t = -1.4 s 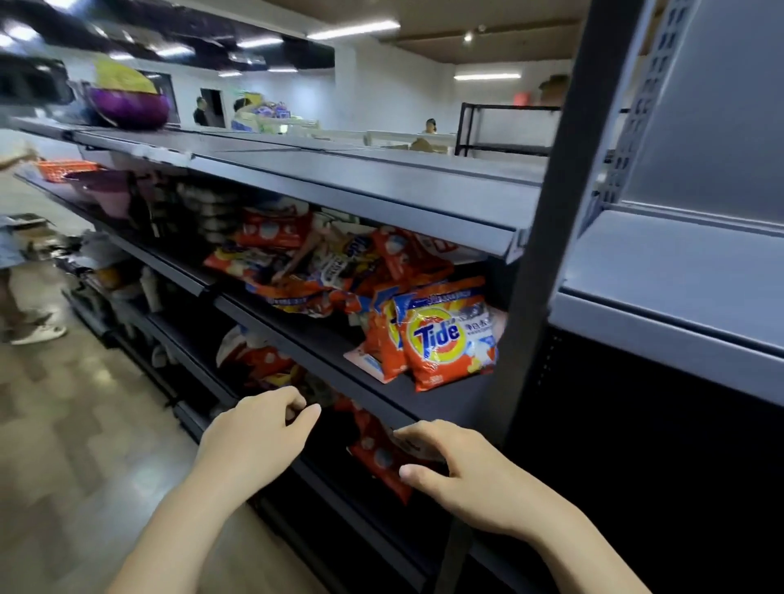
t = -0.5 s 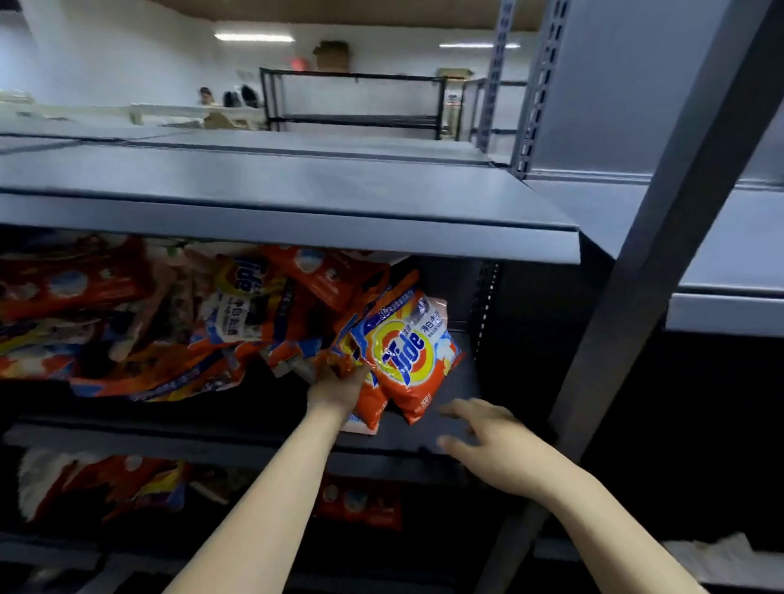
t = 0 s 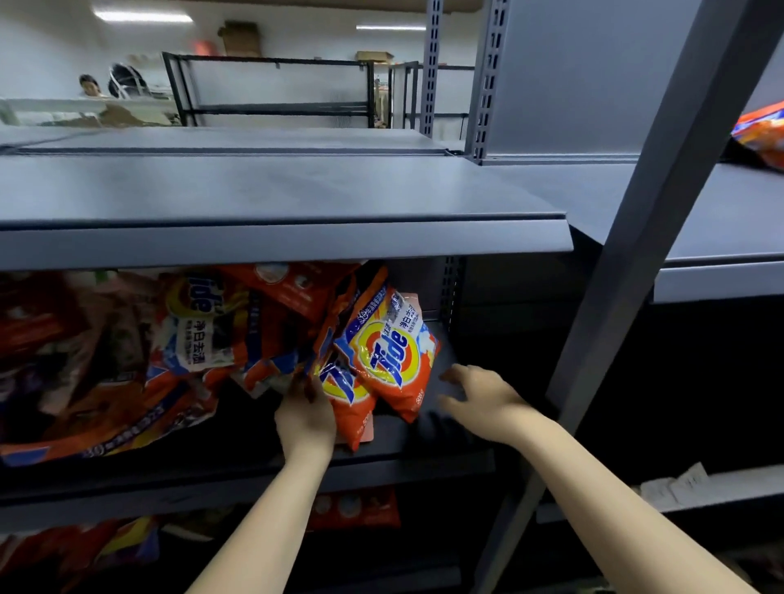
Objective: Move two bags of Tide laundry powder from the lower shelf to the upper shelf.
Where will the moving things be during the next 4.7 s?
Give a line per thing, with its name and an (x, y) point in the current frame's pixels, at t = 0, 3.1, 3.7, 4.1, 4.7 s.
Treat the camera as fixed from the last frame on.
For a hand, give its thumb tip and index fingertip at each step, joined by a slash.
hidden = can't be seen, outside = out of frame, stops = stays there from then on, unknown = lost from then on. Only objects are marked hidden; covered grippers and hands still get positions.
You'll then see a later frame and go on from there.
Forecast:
orange Tide laundry powder bag: (392, 353) hidden outside outside outside
orange Tide laundry powder bag: (343, 389) hidden outside (709, 143) (708, 161)

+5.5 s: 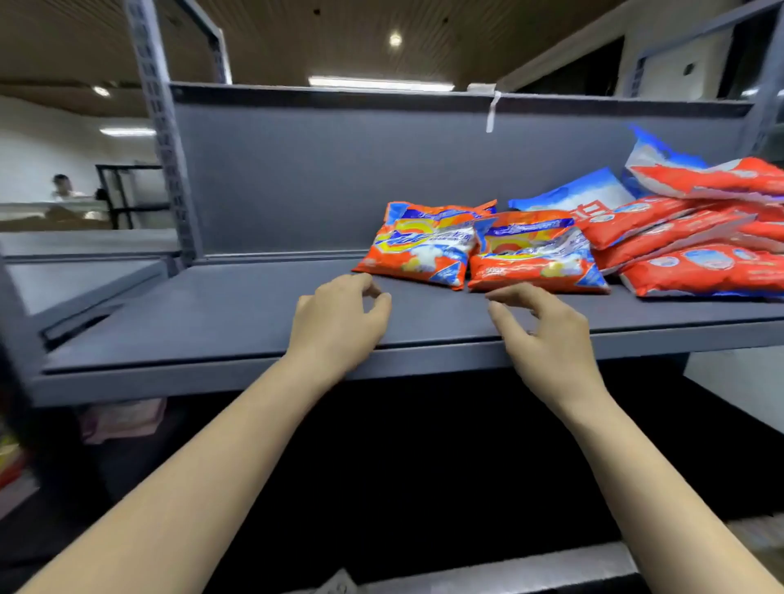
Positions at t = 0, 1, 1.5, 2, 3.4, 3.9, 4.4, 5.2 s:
left hand: (381, 289)/(380, 289) outside outside outside unknown
right hand: (494, 304)/(488, 300) outside outside outside unknown

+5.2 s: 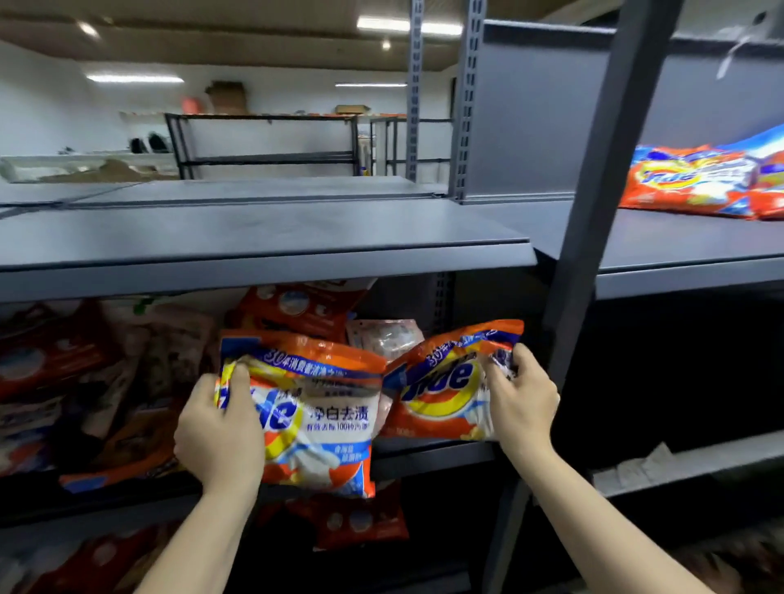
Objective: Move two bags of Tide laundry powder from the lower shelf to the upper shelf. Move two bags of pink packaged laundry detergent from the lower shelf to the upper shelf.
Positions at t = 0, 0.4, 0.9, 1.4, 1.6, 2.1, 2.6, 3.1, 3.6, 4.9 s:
orange Tide laundry powder bag: (304, 410) (416, 424) (659, 408) outside (754, 184) (663, 133) (650, 176) (642, 176) (650, 173) (650, 173)
orange Tide laundry powder bag: (451, 386) (589, 409) outside outside outside outside outside outside stops
left hand: (234, 365)/(231, 412) (352, 356)/(360, 396) (634, 325)/(618, 369) outside outside (688, 89)/(652, 106) (730, 163)/(713, 163) (737, 173)/(710, 159) (754, 190)/(743, 201) (339, 460)/(321, 432)
right hand: (488, 353)/(496, 370) (652, 373)/(650, 397) outside outside outside outside outside outside outside (447, 414)/(442, 392)

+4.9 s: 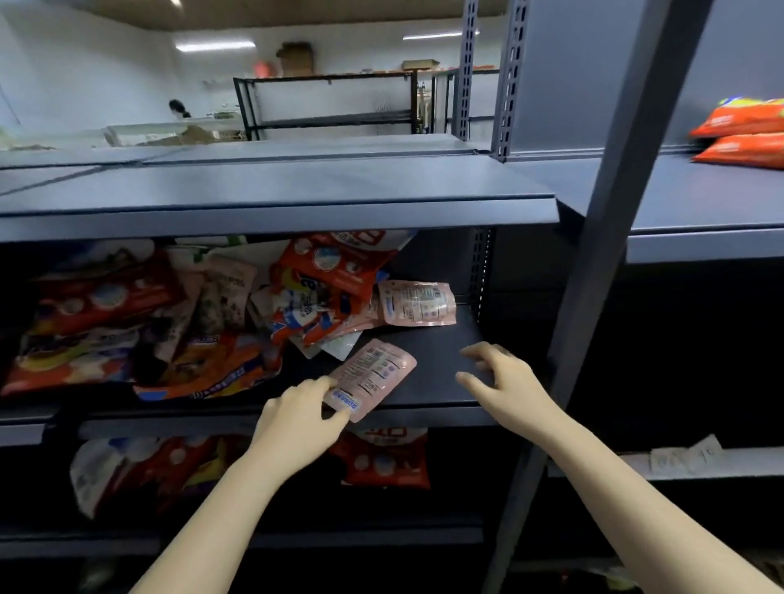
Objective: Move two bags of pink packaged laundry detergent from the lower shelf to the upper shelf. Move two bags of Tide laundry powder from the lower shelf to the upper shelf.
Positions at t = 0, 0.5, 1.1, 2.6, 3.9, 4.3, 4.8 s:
pink detergent pouch: (370, 378) (368, 377) (353, 331) (719, 238) (656, 182) (648, 184) (648, 184)
pink detergent pouch: (418, 303) (418, 303) (416, 301) outside (762, 181) outside outside
left hand: (348, 401)/(337, 375) (360, 407)/(359, 364) (335, 323)/(330, 328) (720, 154)/(691, 194) (681, 189)/(662, 189) (723, 184)/(699, 178) (534, 275)/(526, 259)
right hand: (458, 373)/(457, 352) (424, 348)/(431, 332) (398, 330)/(421, 295) outside (770, 173)/(743, 179) outside/(774, 160) (616, 266)/(609, 256)

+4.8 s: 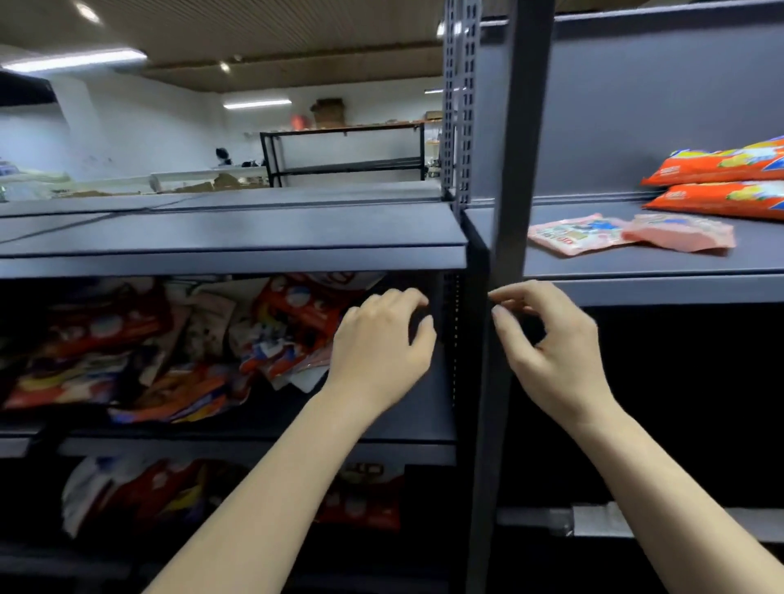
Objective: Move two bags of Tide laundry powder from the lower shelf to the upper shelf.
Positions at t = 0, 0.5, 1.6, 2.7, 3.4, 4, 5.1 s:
orange Tide laundry powder bag: (184, 394) (184, 394) (191, 391) (206, 357) (229, 362) (229, 342) (306, 374)
orange Tide laundry powder bag: (279, 345) (279, 345) (279, 345) (282, 350) (315, 370) (315, 387) (438, 430)
left hand: (428, 315)/(428, 300) (247, 378)/(247, 368) (215, 348)/(226, 354) (174, 334)/(168, 351) (198, 354)/(204, 351) (175, 328)/(180, 335) (251, 362)/(257, 354)
right hand: (496, 308)/(492, 298) (344, 383)/(351, 354) (318, 368)/(314, 376) (295, 323)/(303, 320) (334, 358)/(339, 352) (343, 347)/(348, 359) (491, 397)/(476, 414)

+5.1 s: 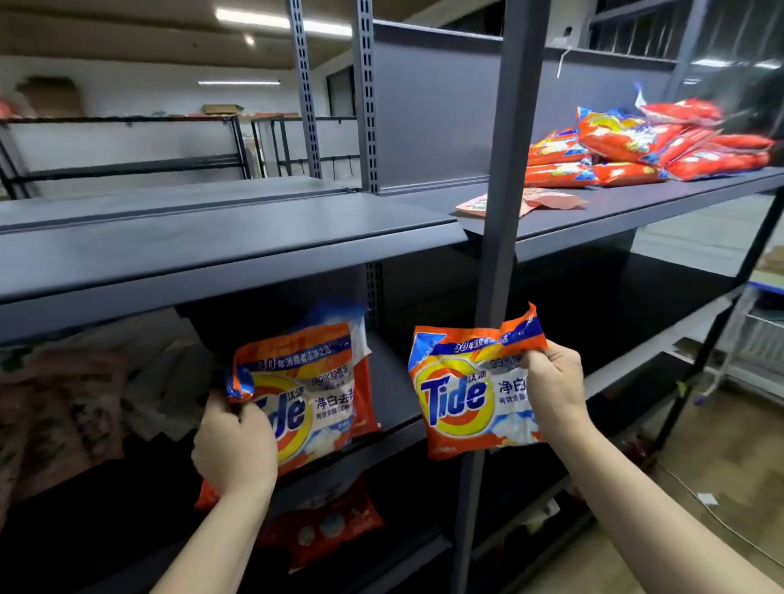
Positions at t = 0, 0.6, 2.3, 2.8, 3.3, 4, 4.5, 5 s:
orange Tide laundry powder bag: (298, 398) (548, 364) hidden hidden (609, 90) (589, 126) (659, 123) (659, 123)
orange Tide laundry powder bag: (480, 386) (708, 352) hidden hidden (758, 70) (635, 117) (690, 117) (690, 117)
left hand: (236, 408)/(233, 397) (435, 366)/(459, 354) unknown
right hand: (520, 339)/(507, 359) (732, 320)/(720, 320) unknown

